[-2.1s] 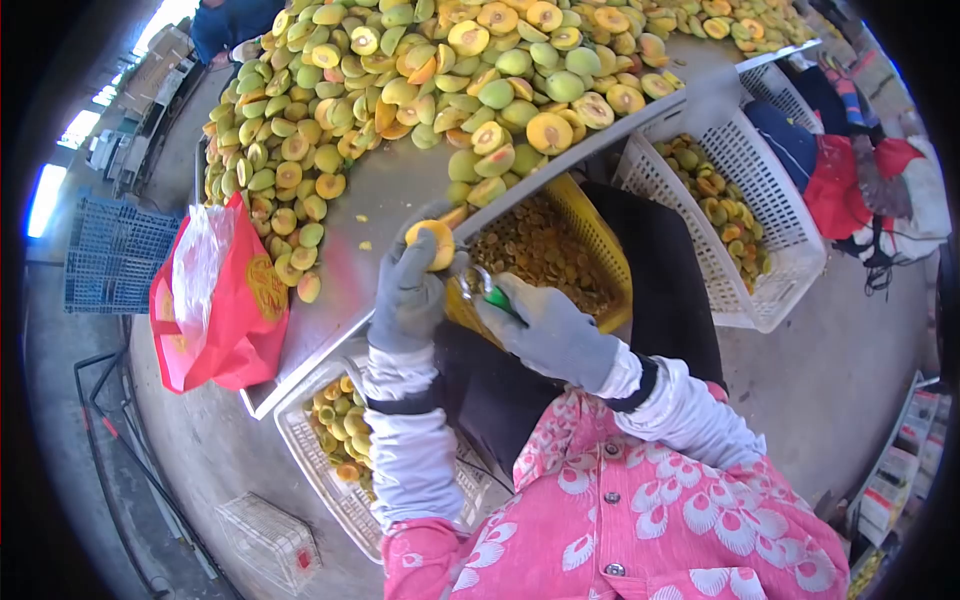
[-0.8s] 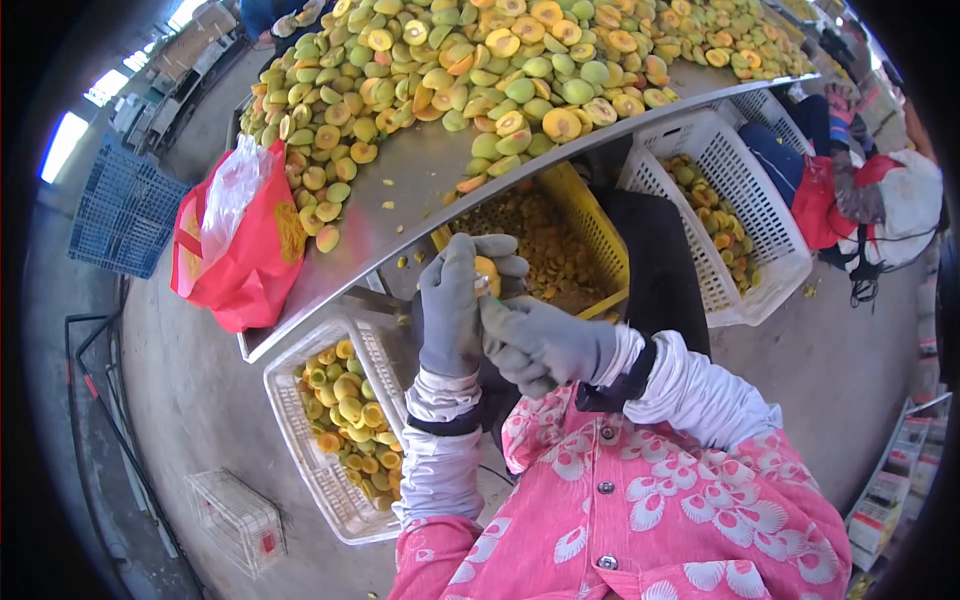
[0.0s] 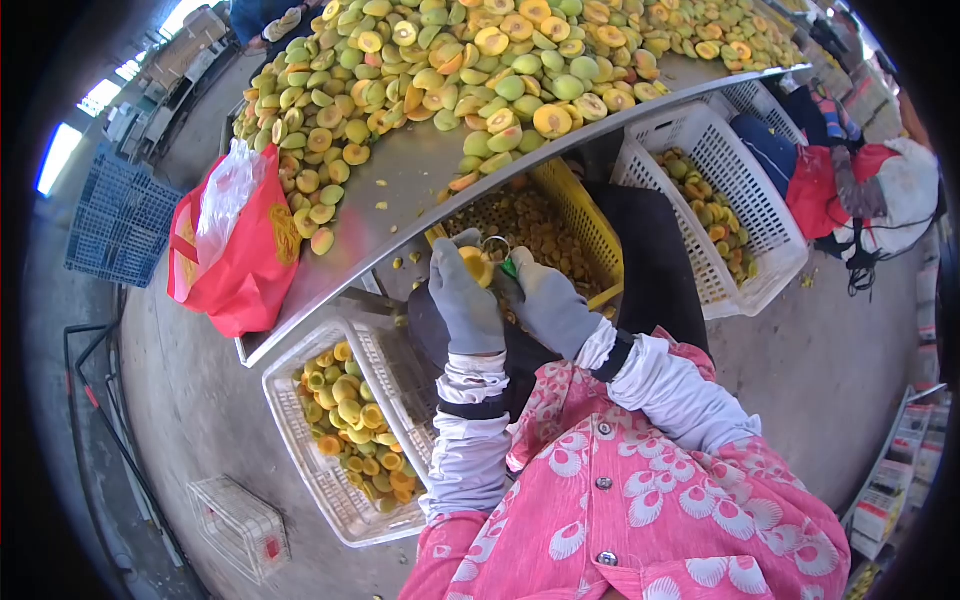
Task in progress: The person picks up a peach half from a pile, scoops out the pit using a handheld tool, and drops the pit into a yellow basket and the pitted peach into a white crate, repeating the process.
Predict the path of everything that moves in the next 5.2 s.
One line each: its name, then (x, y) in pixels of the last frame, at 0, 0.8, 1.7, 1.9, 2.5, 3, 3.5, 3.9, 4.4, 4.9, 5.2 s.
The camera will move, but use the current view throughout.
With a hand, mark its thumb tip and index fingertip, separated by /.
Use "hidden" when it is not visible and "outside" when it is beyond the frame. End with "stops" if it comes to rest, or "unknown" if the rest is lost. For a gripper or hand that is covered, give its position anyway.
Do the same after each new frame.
green-handled pitting tool: (504, 261) (552, 273) (486, 256) (480, 268) (478, 284) (480, 288) (476, 276) (473, 293) (504, 282) (514, 291) (501, 276)
yellow peach half: hidden hidden (455, 237) (451, 247) (457, 264) (458, 266) (458, 251) (455, 268) (492, 262) (508, 268) (497, 261)
left hand: (440, 244)/(476, 239) (358, 145)/(339, 148) (408, 216)/(458, 203) (400, 231)/(455, 205) (419, 253)/(457, 234) (402, 254)/(444, 227) (403, 248)/(454, 219) (406, 249)/(455, 235) (461, 223)/(507, 238) (483, 232)/(517, 252) (465, 234)/(509, 238)
right hand: (503, 276)/(516, 273) (541, 277)/(552, 284) (474, 267)/(487, 259) (468, 281)/(483, 265) (469, 297)/(471, 287) (472, 301)/(464, 285) (475, 297)/(463, 275) (458, 317)/(462, 318) (501, 294)/(534, 338) (510, 302)/(527, 339) (510, 278)/(533, 321)

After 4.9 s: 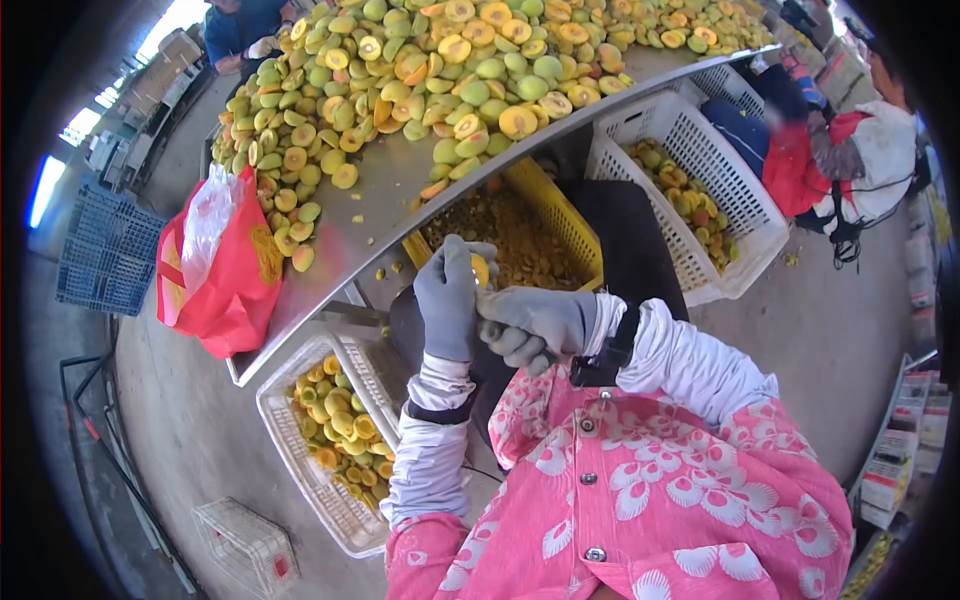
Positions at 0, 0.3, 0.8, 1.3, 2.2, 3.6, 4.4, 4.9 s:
green-handled pitting tool: (482, 291) (469, 278) (480, 264) (521, 280) (450, 233) (434, 268) (478, 258) (495, 278)
yellow peach half: (477, 270) (466, 264) (459, 272) (324, 356) hidden hidden hidden hidden
yellow-green peach half: (345, 175) (345, 175) (345, 175) (345, 175) (428, 201) (437, 239) (415, 258) (354, 363)
peach pit with yellow flesh: hidden hidden hidden hidden (428, 220) (431, 253) (471, 237) (481, 261)
left hand: (449, 237)/(486, 254) (433, 240)/(477, 240) (445, 250)/(451, 247) (332, 337)/(321, 335) (437, 201)/(427, 194) (399, 204)/(448, 223) (444, 238)/(410, 228) (345, 353)/(345, 351)
right hand: (479, 303)/(498, 337) (478, 279)/(503, 319) (485, 285)/(498, 275) (518, 284)/(527, 281) (439, 241)/(454, 245) (429, 277)/(457, 343) (460, 265)/(465, 299) (485, 284)/(489, 319)

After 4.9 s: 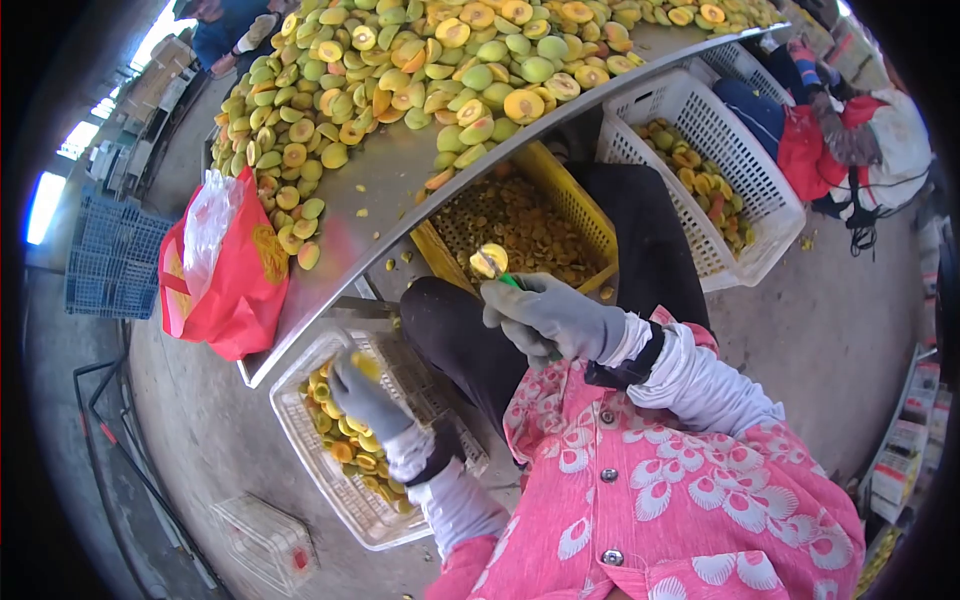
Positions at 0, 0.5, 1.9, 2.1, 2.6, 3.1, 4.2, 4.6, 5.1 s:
green-handled pitting tool: (504, 277) (506, 288) (507, 191) (502, 208) (496, 242) (504, 234) (517, 271) (542, 254) (547, 260)
green-skinned peach half: (450, 139) (450, 139) (470, 170) (475, 187) (484, 211) (506, 224) (480, 269) (450, 296) hidden
peach pit with yellow flesh: (489, 259) (560, 252) hidden hidden hidden hidden hidden hidden hidden
left hand: (354, 354)/(354, 351) (458, 224)/(449, 200) (479, 169)/(460, 148) (430, 168)/(467, 159) (442, 197)/(480, 189) (476, 204)/(519, 211) (473, 257)/(472, 240) (434, 282)/(432, 277) (406, 183)/(392, 176)
right hand: (494, 285)/(499, 319) (481, 259)/(494, 301) (497, 206)/(510, 213) (494, 222)/(516, 224) (483, 248)/(505, 294) (509, 238)/(526, 277) (509, 286)/(520, 278) (535, 262)/(547, 261) (541, 265)/(546, 269)

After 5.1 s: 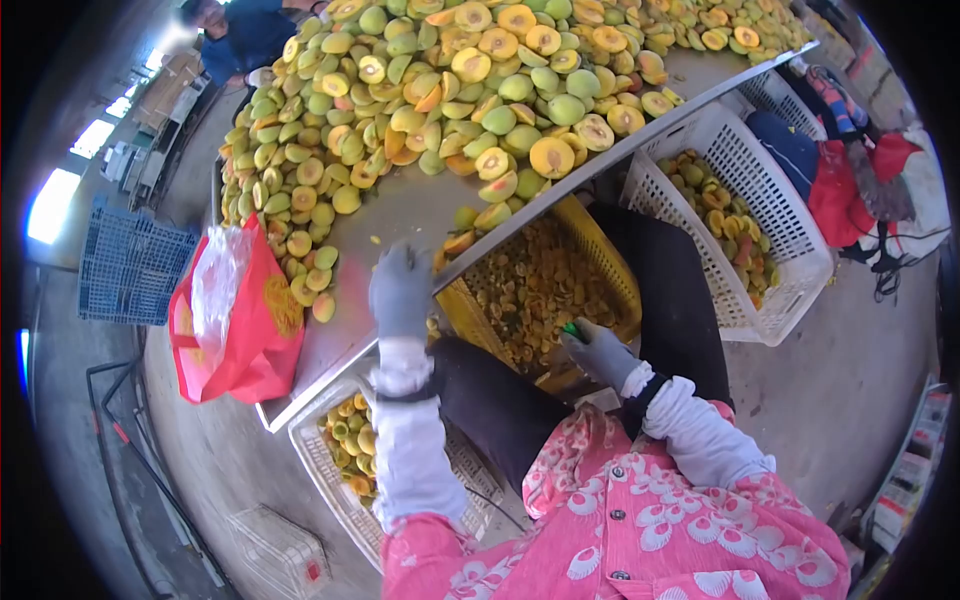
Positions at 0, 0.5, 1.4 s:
green-handled pitting tool: (570, 328) (548, 316) (509, 400)
orange-green peach half: (459, 243) (443, 251) (486, 394)
left hand: (423, 252)/(408, 241) (438, 232)/(443, 230) (418, 395)/(483, 346)
right hand: (564, 336)/(569, 337) (546, 327)/(550, 320) (496, 418)/(504, 392)

